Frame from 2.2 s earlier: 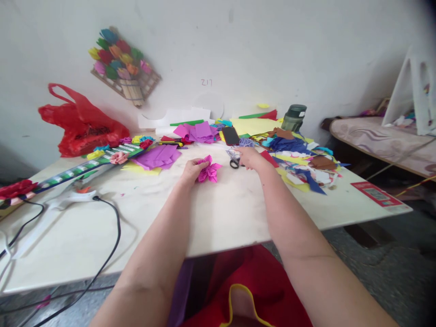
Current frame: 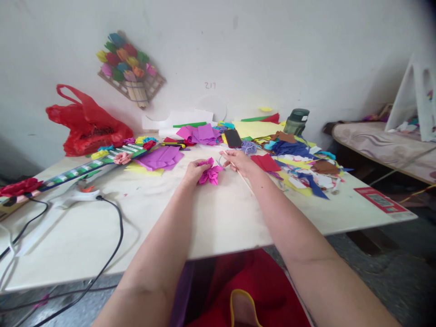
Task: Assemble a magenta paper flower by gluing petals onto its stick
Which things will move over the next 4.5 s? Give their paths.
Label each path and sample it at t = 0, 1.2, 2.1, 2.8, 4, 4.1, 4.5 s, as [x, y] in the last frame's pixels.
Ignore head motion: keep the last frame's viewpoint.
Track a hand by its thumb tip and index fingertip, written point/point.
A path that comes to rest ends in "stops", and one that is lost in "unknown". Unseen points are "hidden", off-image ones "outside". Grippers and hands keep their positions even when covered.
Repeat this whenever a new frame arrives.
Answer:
thin wooden stick: [242, 177] [223, 165] [218, 163] [216, 163] stops
right hand: [221, 157]/[218, 156] [217, 161]/[218, 166] [216, 164]/[209, 162] [216, 165]/[207, 163] [213, 162]/[212, 166] stops

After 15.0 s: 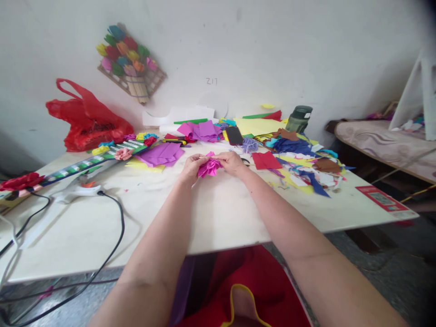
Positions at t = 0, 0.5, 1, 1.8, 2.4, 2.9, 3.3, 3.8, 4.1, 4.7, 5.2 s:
magenta paper flower: [209, 166] [207, 164] [201, 164] [202, 163] [200, 165] [202, 164] [204, 165] stops
left hand: [210, 158]/[206, 160] [206, 159]/[206, 159] [200, 155]/[200, 157] [201, 161]/[202, 158] [200, 158]/[200, 159] [205, 159]/[201, 159] [206, 161]/[204, 160] stops
right hand: [217, 160]/[208, 158] [216, 158]/[207, 156] [208, 158]/[205, 160] [212, 160]/[203, 157] [210, 161]/[202, 158] [212, 161]/[204, 156] [215, 165]/[204, 156] [214, 163]/[204, 157] [213, 162]/[205, 161] [212, 162]/[206, 159] [210, 164]/[206, 164]

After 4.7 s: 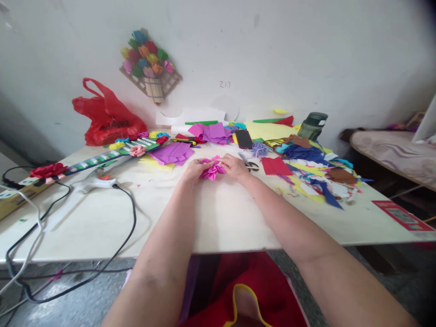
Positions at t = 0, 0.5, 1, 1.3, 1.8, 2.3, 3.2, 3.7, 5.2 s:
left hand: [218, 163]/[214, 164] [218, 164]/[213, 166] [217, 161]/[214, 160] [214, 160]/[212, 162] [211, 163]/[213, 163] [213, 159]/[210, 161] [216, 158]/[212, 158] [216, 159]/[211, 159] [211, 154]/[207, 156]
right hand: [221, 164]/[215, 160] [219, 166]/[215, 165] [219, 165]/[214, 164] [221, 164]/[214, 162] [215, 166]/[214, 165] [219, 163]/[214, 160] [222, 161]/[214, 160] [221, 162]/[216, 161] [228, 165]/[226, 166]

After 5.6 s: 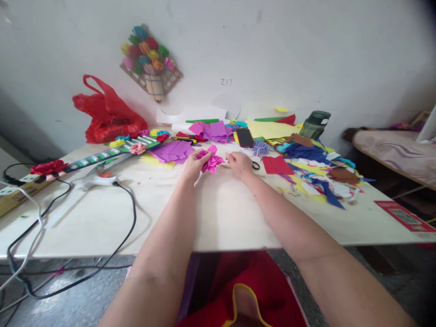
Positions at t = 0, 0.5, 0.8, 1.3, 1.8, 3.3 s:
magenta paper flower: [211, 159] [209, 158] [206, 154] [182, 146] [91, 172] [141, 151]
white hot glue gun: [93, 181] [93, 181] [93, 181] [93, 181] [93, 181] [160, 146]
left hand: [213, 153]/[210, 154] [210, 151]/[208, 153] [207, 146]/[204, 150] [175, 136]/[176, 145] [77, 163]/[80, 174] [128, 141]/[133, 148]
right hand: [227, 154]/[227, 162] [220, 158]/[221, 163] [220, 159]/[219, 161] [211, 165]/[210, 168] [135, 181]/[137, 178] [173, 158]/[174, 158]

